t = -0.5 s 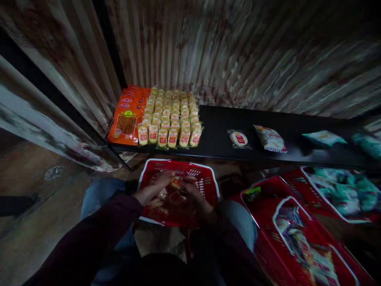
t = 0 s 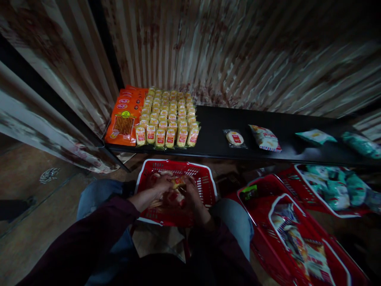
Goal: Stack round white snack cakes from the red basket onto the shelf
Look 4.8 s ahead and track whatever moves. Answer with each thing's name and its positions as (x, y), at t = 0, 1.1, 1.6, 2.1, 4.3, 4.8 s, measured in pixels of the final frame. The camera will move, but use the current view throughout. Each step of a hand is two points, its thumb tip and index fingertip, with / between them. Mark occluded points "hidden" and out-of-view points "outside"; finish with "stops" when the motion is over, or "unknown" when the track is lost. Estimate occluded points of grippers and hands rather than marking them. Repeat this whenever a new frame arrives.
small yellow wrapped snack cake: (178, 183) (176, 180) (176, 179) (177, 178) (172, 178) (172, 176)
right hand: (183, 177)/(185, 177) (178, 185)/(178, 183) (177, 185)/(177, 183) unknown

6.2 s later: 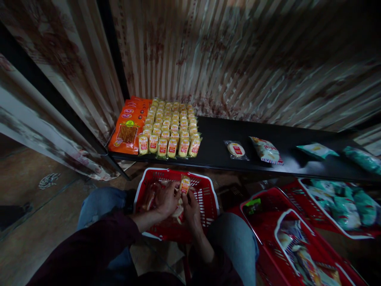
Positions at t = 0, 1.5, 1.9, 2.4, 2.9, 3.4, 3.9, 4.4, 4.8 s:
small yellow wrapped snack cake: (185, 186) (189, 156) (189, 155) (191, 155) (194, 154) (195, 152) stops
left hand: (181, 193)/(181, 188) (182, 167)/(185, 157) (180, 167)/(186, 157) (182, 168)/(188, 156) (184, 169)/(191, 156) (185, 168)/(192, 156) (188, 169)/(196, 160) stops
right hand: (184, 193)/(182, 188) (190, 163)/(190, 157) (190, 162)/(190, 156) (191, 161)/(192, 156) (193, 162)/(193, 156) (194, 160)/(195, 155) (197, 160)/(197, 153) (197, 162)/(198, 154) (203, 159)/(201, 154)

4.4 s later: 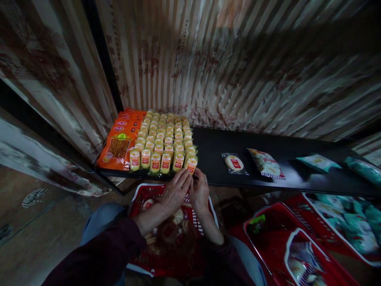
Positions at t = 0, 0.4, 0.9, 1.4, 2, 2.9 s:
right hand: (192, 178)/(193, 169) (198, 175)/(196, 169) (197, 148)/(197, 144) (196, 148)/(195, 143) (206, 145)/(198, 141) (203, 135)/(193, 133)

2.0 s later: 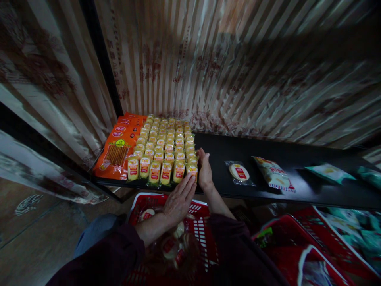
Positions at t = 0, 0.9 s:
right hand: (209, 154)/(200, 148) (206, 143)/(195, 139)

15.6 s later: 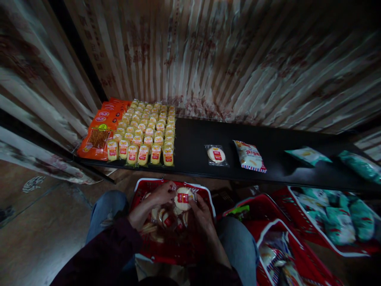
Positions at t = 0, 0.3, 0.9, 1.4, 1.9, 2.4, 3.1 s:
round white wrapped snack cake: (183, 198) (187, 200) (189, 189) (190, 182) (195, 181) (197, 169) (196, 151)
left hand: (178, 193)/(176, 192) (184, 203)/(183, 197) (189, 195)/(185, 191) (184, 183)/(182, 186) (190, 183)/(186, 190) (190, 170)/(189, 170) (190, 163)/(186, 148)
right hand: (189, 197)/(188, 192) (192, 194)/(193, 186) (193, 194)/(192, 187) (196, 187)/(193, 181) (201, 185)/(198, 182) (204, 172)/(200, 170) (200, 155)/(199, 152)

